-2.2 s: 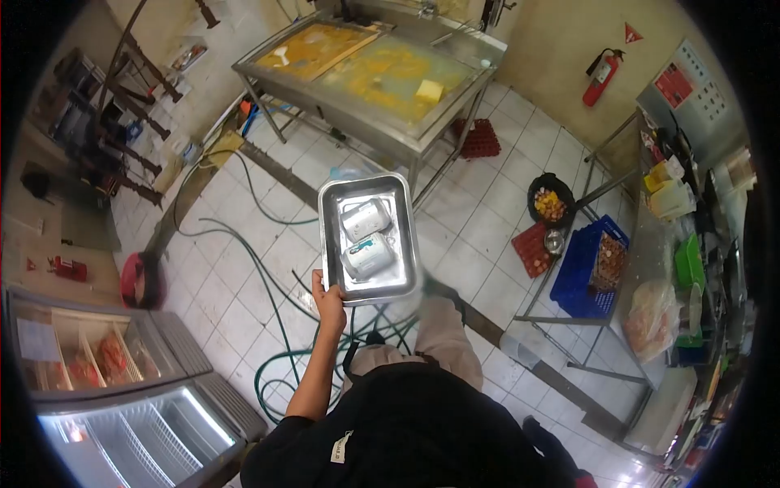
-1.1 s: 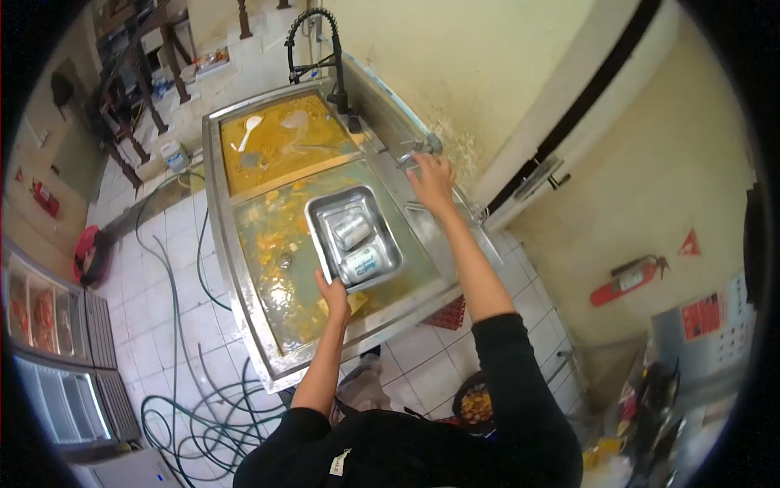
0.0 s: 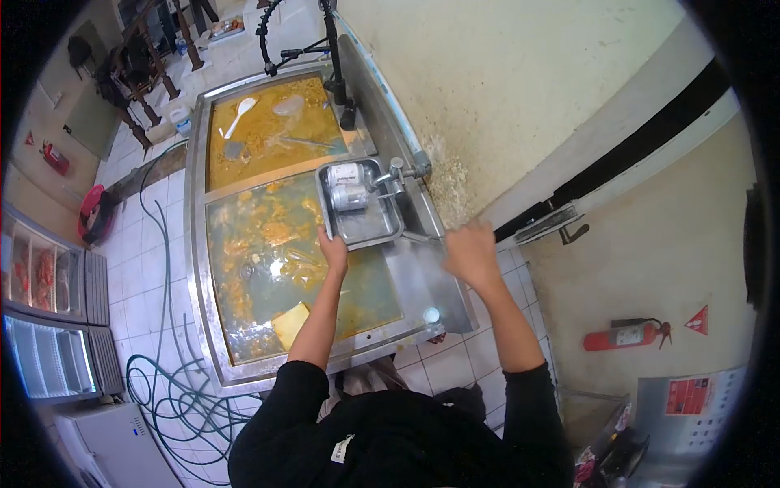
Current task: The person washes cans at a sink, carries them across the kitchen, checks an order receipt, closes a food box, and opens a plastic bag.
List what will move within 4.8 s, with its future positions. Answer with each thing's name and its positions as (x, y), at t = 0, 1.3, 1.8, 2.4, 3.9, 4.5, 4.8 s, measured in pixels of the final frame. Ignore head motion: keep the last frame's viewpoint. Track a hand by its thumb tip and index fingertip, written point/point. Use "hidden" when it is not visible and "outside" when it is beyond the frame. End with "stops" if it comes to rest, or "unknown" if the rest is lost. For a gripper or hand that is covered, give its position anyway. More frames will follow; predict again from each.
rectangular steel tray: (360, 204) (368, 204) (366, 205) (367, 205) (360, 204) (368, 217) (369, 226)
silver and white can: (349, 198) (374, 205) (373, 206) hidden hidden hidden hidden
silver and white can: (345, 176) (363, 185) (364, 185) hidden hidden hidden hidden
metal wire whisk: (439, 242) (435, 316) (422, 319) (429, 329) (419, 330) (425, 340) (423, 346)
left hand: (336, 236)/(331, 226) (342, 230)/(333, 221) (340, 222)/(332, 209) (365, 219)/(356, 194) (396, 237)/(400, 206) (393, 252)/(397, 244) (388, 263)/(395, 256)
right hand: (454, 258)/(457, 244) (444, 347)/(455, 326) (428, 349)/(439, 327) (440, 361)/(453, 337) (416, 348)/(430, 328) (424, 364)/(440, 344) (429, 374)/(446, 354)

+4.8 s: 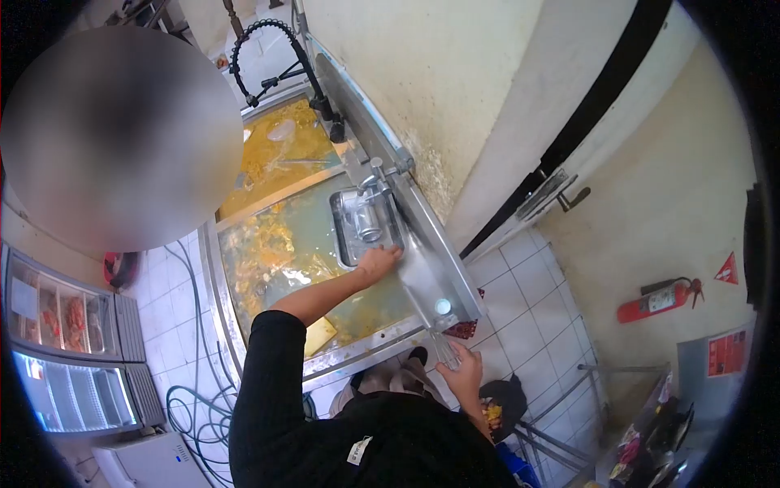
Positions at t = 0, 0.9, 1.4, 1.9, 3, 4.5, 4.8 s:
rectangular steel tray: (366, 228) (423, 250) (453, 298) (474, 312) (342, 224) (258, 231) (258, 231)
metal wire whisk: (439, 339) (457, 354) (526, 459) outside hidden hidden hidden
left hand: (389, 261)/(396, 253) (386, 262)/(391, 254) (383, 269)/(400, 258) (399, 267)/(411, 256) (411, 266)/(409, 253) (364, 217)/(352, 201) (347, 210)/(351, 205)
right hand: (438, 365)/(454, 343) (471, 373)/(469, 359) (513, 466)/(516, 462) outside (352, 224)/(361, 216) (374, 212)/(387, 200) (368, 223)/(389, 202)

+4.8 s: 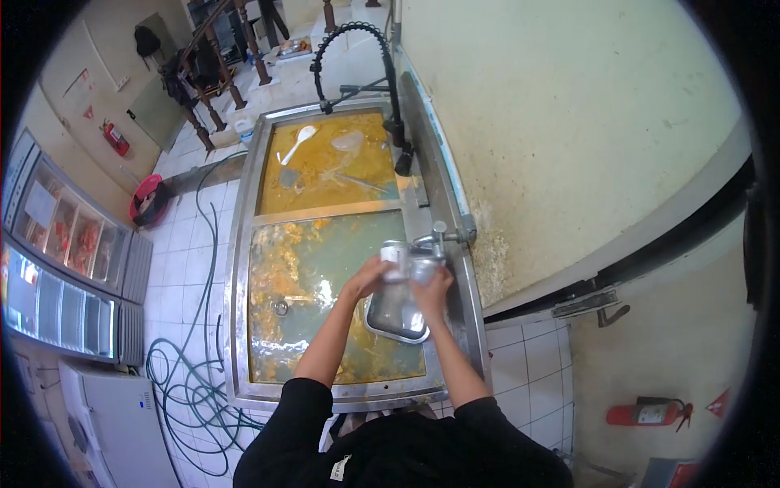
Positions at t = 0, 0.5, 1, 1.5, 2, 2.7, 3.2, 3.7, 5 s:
silver and white can: (422, 267) (402, 259) (396, 266) (421, 263) (425, 274) (402, 253) (405, 261) (400, 255) (408, 255)
silver and white can: (394, 260) (376, 260) (361, 279) (394, 260) (404, 251) (366, 269) (363, 262) (346, 305) (308, 323)
left hand: (394, 263)/(399, 257) (369, 243)/(381, 250) (351, 261)/(365, 266) (404, 259)/(403, 255) (401, 236)/(414, 240) (354, 256)/(370, 254) (352, 252)/(364, 252) (338, 295)/(351, 291) (291, 323)/(309, 311)
right hand: (410, 279)/(438, 265) (416, 245)/(403, 246) (404, 248)/(400, 250) (428, 248)/(418, 248) (433, 259)/(427, 258) (409, 243)/(402, 242) (407, 253)/(413, 246) (407, 240)/(404, 242) (415, 234)/(407, 236)

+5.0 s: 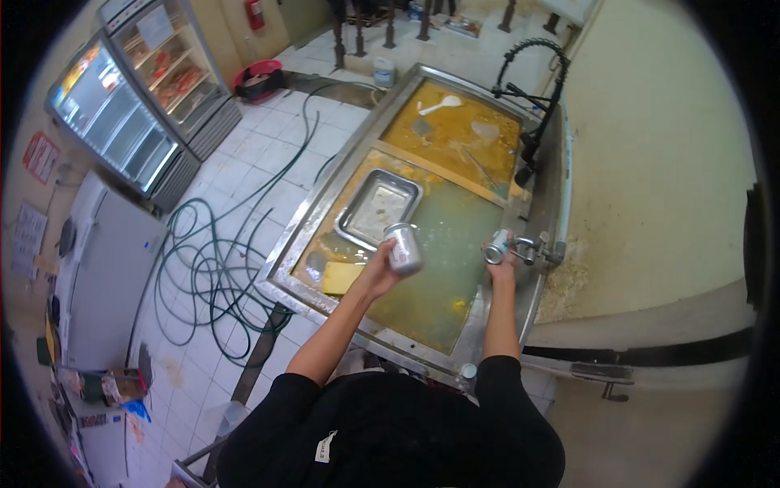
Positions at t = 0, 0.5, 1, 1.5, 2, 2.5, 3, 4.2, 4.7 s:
silver and white can: (403, 248) (430, 264) (417, 265) (400, 269) (393, 273) (398, 272) (403, 270) (404, 279) (405, 280)
left hand: (392, 238)/(409, 239) (432, 254)/(441, 253) (420, 260)/(428, 258) (398, 266)/(406, 267) (392, 261)/(402, 262) (396, 260)/(406, 264) (402, 261)/(411, 265) (402, 262)/(412, 265) (406, 268)/(413, 271)
right hand: (514, 234)/(504, 232) (503, 239)/(497, 238) (504, 237)/(500, 235) (502, 236)/(498, 236) (494, 233)/(491, 233) (499, 236)/(497, 235) (510, 241)/(503, 238) (506, 232)/(499, 230) (512, 235)/(506, 234)

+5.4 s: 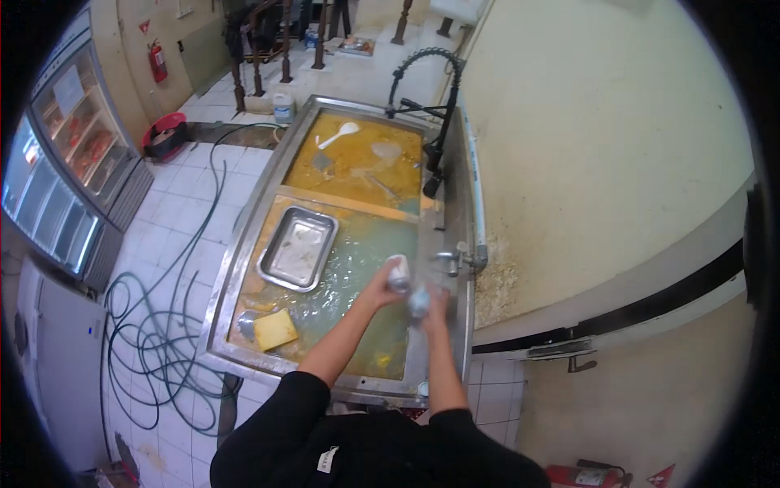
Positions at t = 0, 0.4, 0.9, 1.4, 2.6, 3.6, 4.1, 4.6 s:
silver and white can: (419, 301) (427, 333) (431, 331) (427, 333) (427, 303) (441, 301) (437, 305) (419, 302)
silver and white can: (399, 274) (424, 262) (418, 267) (417, 262) (411, 269) (429, 271) (420, 270) (437, 279)
left hand: (399, 260)/(404, 264) (430, 243)/(429, 247) (428, 275)/(420, 258) (407, 247)/(420, 252) (409, 255)/(421, 261) (437, 281)/(429, 258) (421, 260)/(420, 258) (414, 274)/(415, 262)
right hand: (428, 283)/(437, 283) (431, 319)/(443, 320) (435, 317)/(448, 316) (430, 319)/(440, 317) (440, 292)/(427, 290) (443, 308)/(450, 289) (441, 313)/(447, 291) (420, 308)/(430, 293)

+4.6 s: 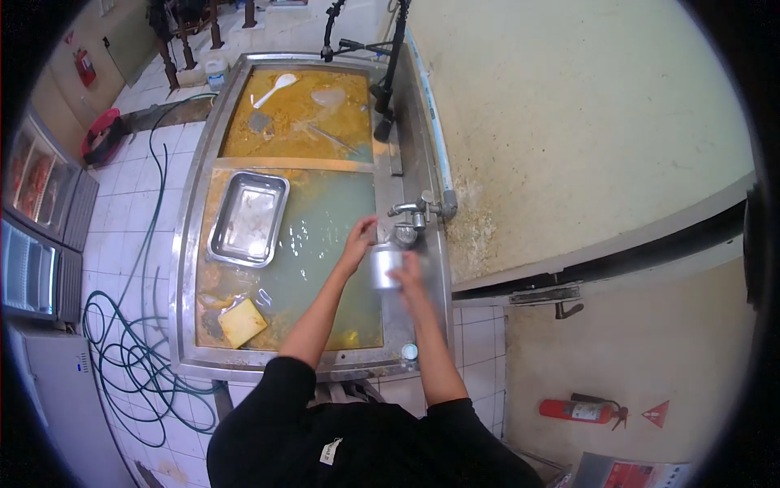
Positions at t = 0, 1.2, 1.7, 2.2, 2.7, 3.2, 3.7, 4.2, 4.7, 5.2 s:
silver and white can: (388, 266) (367, 222) (367, 226) (364, 231) (371, 224) (361, 229) (341, 225) (347, 229) (357, 231) (381, 215)
silver and white can: (405, 234) (405, 234) (405, 234) (405, 234) (405, 234) (401, 230) (378, 233) (377, 226) (381, 228) (399, 266)
left hand: (377, 233)/(375, 218) (376, 204)/(372, 203) (376, 209)/(372, 209) (375, 211)/(372, 214) (371, 202)/(382, 211) (353, 208)/(377, 216) (331, 203)/(355, 209) (331, 207)/(364, 213) (342, 208)/(367, 211) (391, 220)/(373, 201)
right hand: (389, 273)/(398, 253) (376, 214)/(375, 218) (378, 215)/(376, 222) (378, 233)/(380, 224) (377, 273)/(381, 273) (387, 245)/(404, 221) (385, 227)/(387, 219) (388, 221)/(385, 209) (381, 221)/(386, 215) (413, 255)/(402, 250)

